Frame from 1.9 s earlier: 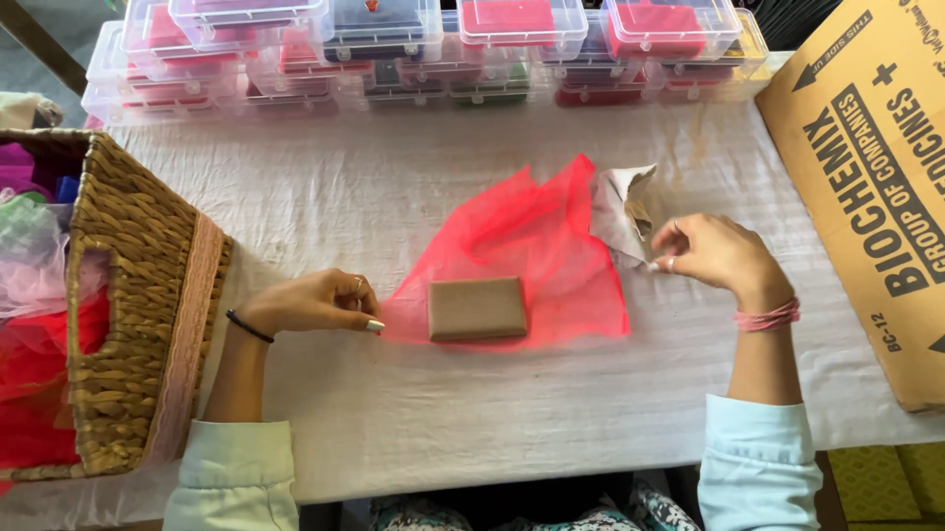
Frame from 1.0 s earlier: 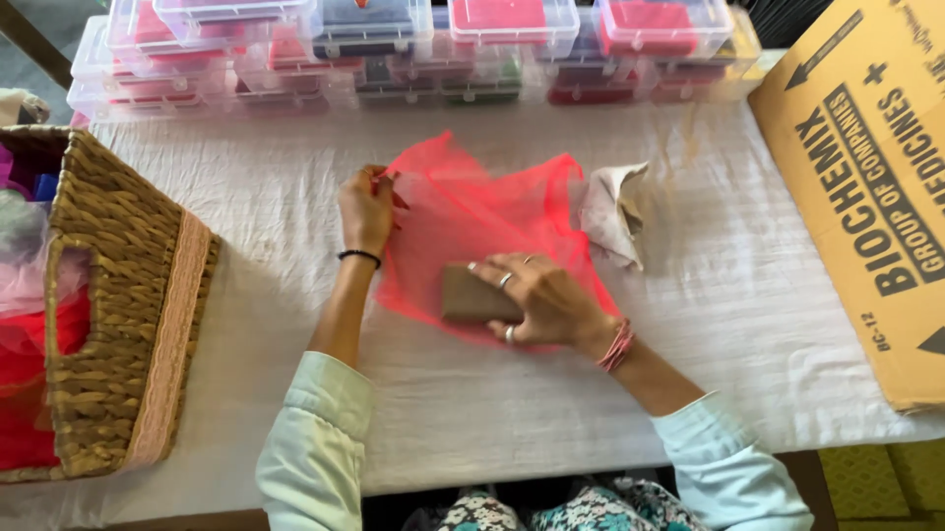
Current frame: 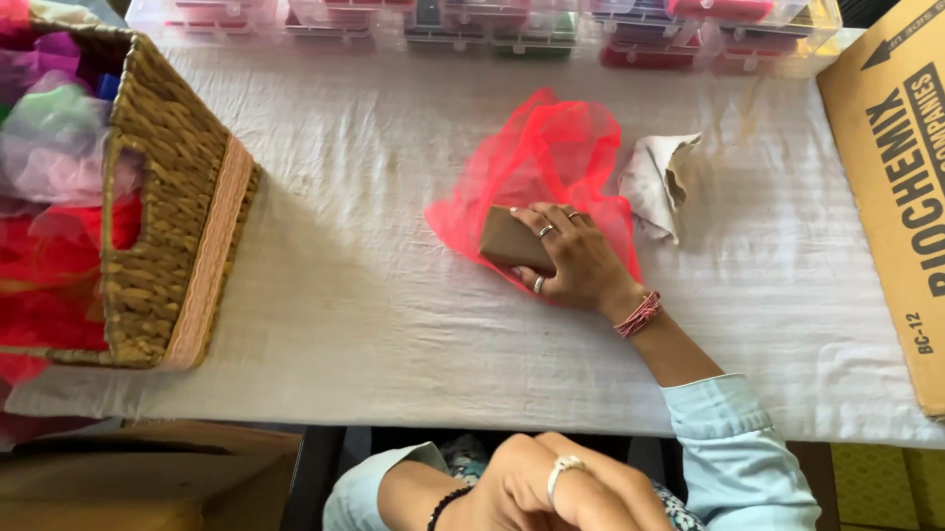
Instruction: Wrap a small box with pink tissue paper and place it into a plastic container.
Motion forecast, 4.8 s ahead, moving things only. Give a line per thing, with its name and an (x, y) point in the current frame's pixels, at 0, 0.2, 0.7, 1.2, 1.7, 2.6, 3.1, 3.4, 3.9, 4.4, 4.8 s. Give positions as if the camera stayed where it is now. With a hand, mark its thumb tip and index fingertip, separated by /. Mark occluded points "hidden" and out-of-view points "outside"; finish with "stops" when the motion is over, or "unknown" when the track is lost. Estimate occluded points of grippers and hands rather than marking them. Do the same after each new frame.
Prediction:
small brown rectangular box: (524, 240) (524, 244) (527, 244) (528, 246) (532, 244) (542, 207) stops
sheer pink tissue wrap: (539, 189) (535, 188) (541, 194) (549, 195) (556, 192) (560, 215) (547, 182) (537, 166) (544, 175) (547, 177) (560, 170)
left hand: outside outside outside outside outside (538, 172)/(505, 147) (473, 134)/(451, 132) (473, 111)/(466, 92) (480, 230)/(474, 194) (440, 231)/(434, 218) (500, 271)/(496, 229)
right hand: (519, 273)/(516, 209) (520, 275)/(517, 212) (520, 276)/(517, 214) (521, 278)/(519, 215) (523, 276)/(519, 214) (587, 169)/(607, 146) (598, 92)/(604, 79) (591, 113)/(601, 79) (610, 213)/(603, 194) (561, 232)/(556, 191) (560, 255)/(536, 192)

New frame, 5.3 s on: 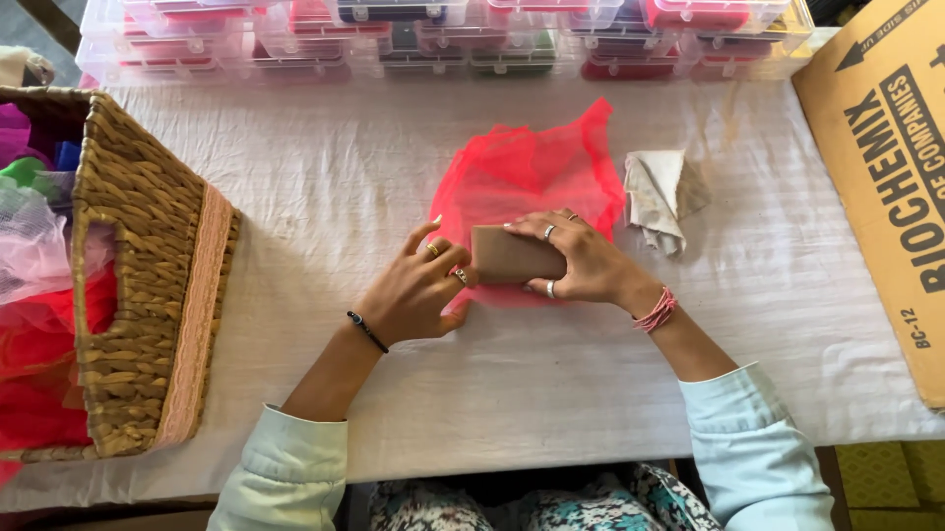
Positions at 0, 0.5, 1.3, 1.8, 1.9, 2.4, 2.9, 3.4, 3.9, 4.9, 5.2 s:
small brown rectangular box: (518, 254) (514, 244) (516, 245) (516, 241) (516, 240) (516, 238) (516, 246) (510, 269) (532, 264) (531, 272) (531, 272)
sheer pink tissue wrap: (527, 199) (528, 195) (526, 197) (525, 195) (525, 194) (523, 196) (527, 199) (510, 229) (524, 243) (493, 250) (488, 246)
left hand: (464, 303)/(465, 285) (463, 280)/(458, 276) (466, 295)/(455, 275) (469, 299)/(454, 283) (467, 294)/(453, 281) (453, 275)/(442, 267) (502, 305)/(503, 269) (498, 335)/(498, 331) (489, 294)/(482, 267) (453, 265)/(443, 233) (510, 364)/(511, 324)
right hand: (532, 291)/(508, 226) (525, 275)/(502, 217) (524, 280)/(504, 214) (522, 278)/(505, 213) (520, 279)/(504, 211) (545, 274)/(547, 251) (525, 273)/(520, 221) (527, 304)/(504, 242) (527, 289)/(529, 222) (625, 199)/(634, 177) (583, 238)/(606, 193)

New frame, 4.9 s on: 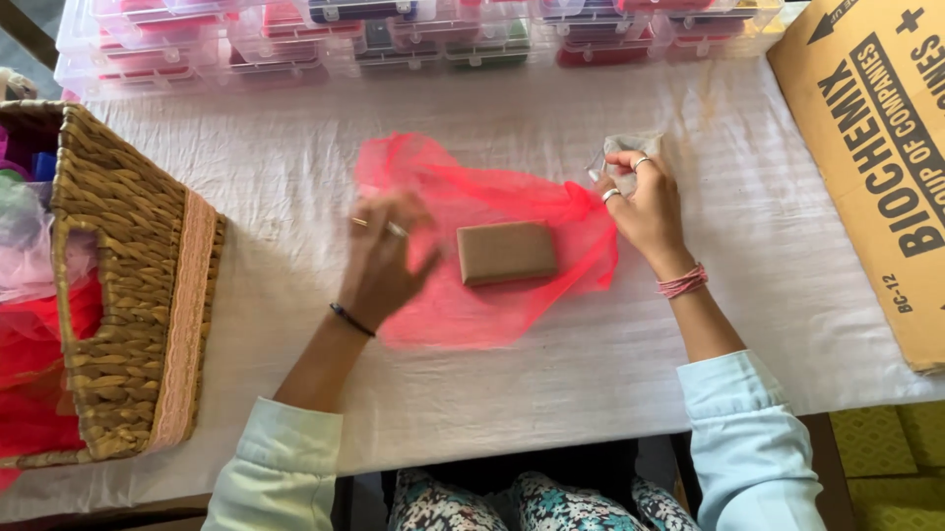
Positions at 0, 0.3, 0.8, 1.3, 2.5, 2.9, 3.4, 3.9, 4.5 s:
small brown rectangular box: (506, 252) (506, 252) (506, 252) (506, 252) (506, 252) (506, 252) (500, 242) (487, 243) (483, 232)
sheer pink tissue wrap: (480, 239) (472, 233) (480, 231) (478, 215) (490, 212) (472, 205) (497, 205) (502, 195) (506, 192)
left hand: (437, 253)/(425, 221) (497, 347)/(495, 307) (487, 292)/(482, 286) (453, 271)/(449, 258) (421, 216)/(407, 218) (505, 258)/(509, 219) (523, 273)/(522, 212) (525, 277)/(528, 214) (522, 272)/(520, 211)
right hand: (606, 181)/(614, 158) (565, 221)/(586, 175) (497, 311)/(510, 250) (553, 224)/(552, 217) (553, 196)/(562, 195) (550, 202)/(559, 198) (584, 189)/(591, 172) (570, 140)/(564, 125) (583, 205)/(594, 174)

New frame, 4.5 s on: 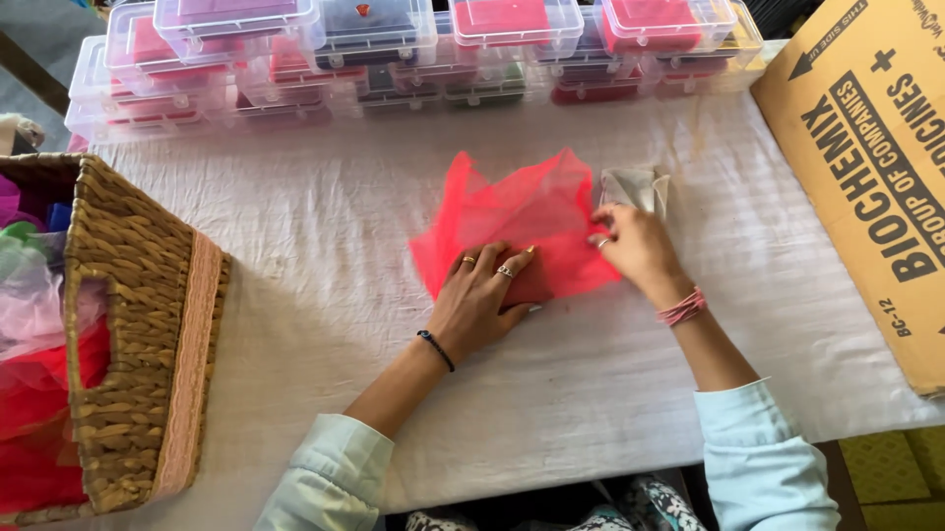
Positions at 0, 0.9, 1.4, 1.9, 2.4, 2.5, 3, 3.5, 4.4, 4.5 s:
small brown rectangular box: (502, 277) (524, 287) (512, 301) (515, 298) (513, 307) (517, 306) (535, 315) (541, 310) (516, 290) (513, 290)
sheer pink tissue wrap: (514, 229) (519, 240) (499, 252) (499, 252) (487, 252) (487, 253) (496, 252) (520, 246) (510, 243) (508, 243)
left hand: (532, 308)/(529, 249) (515, 318)/(503, 233) (416, 231)/(404, 217) (415, 270)/(400, 255) (370, 253)/(357, 272) (364, 249)/(347, 269) (351, 290)/(335, 282) (526, 342)/(533, 288) (472, 335)/(474, 262) (472, 336)/(474, 261)
right hand: (588, 240)/(598, 211) (525, 320)/(515, 253) (537, 327)/(508, 266) (537, 326)/(512, 263) (530, 332)/(506, 268) (531, 331)/(507, 268) (539, 334)/(515, 269) (543, 329)/(516, 268) (540, 331)/(514, 256) (539, 328)/(516, 254)

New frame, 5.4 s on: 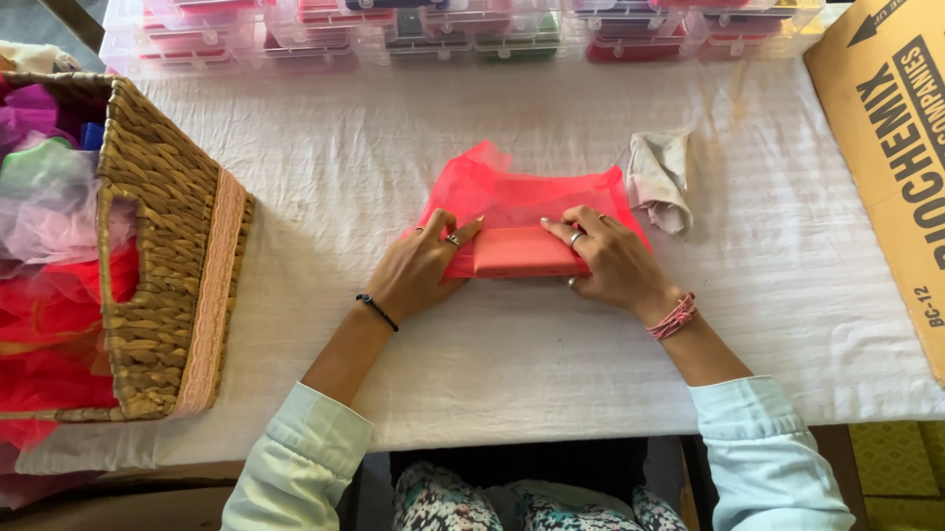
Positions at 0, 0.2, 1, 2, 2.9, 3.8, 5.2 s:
sheer pink tissue wrap: (524, 215) (522, 216) (514, 219) (494, 220) (514, 213) (521, 214) (504, 221)
left hand: (466, 274)/(478, 218) (466, 269)/(474, 218) (474, 256)/(448, 257) (521, 282)/(529, 211) (521, 278)/(520, 206) (510, 268)/(504, 197) (372, 183)/(347, 165)
right hand: (572, 278)/(544, 220) (564, 278)/(547, 222) (550, 256)/(573, 246) (550, 250)/(569, 243) (553, 192)/(560, 149) (607, 221)/(623, 211) (512, 278)/(526, 206)

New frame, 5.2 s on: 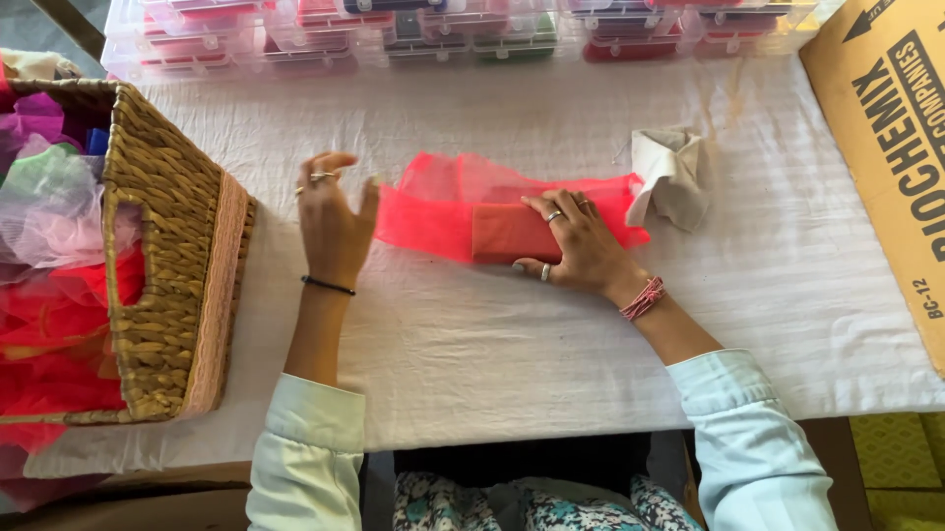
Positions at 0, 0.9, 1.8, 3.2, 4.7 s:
small brown rectangular box: (518, 233) (518, 238) (521, 243) (529, 259) (523, 266)
sheer pink tissue wrap: (506, 212) (517, 203) (505, 214) (520, 227) (532, 251)
left hand: (375, 180)/(350, 164) (520, 264)/(519, 224) (528, 280)/(496, 197) (522, 300)/(513, 229) (470, 227)/(485, 216)
right hand: (516, 268)/(527, 197) (524, 269)/(525, 199) (528, 170)/(532, 168) (517, 186)/(526, 180) (526, 296)/(514, 255)

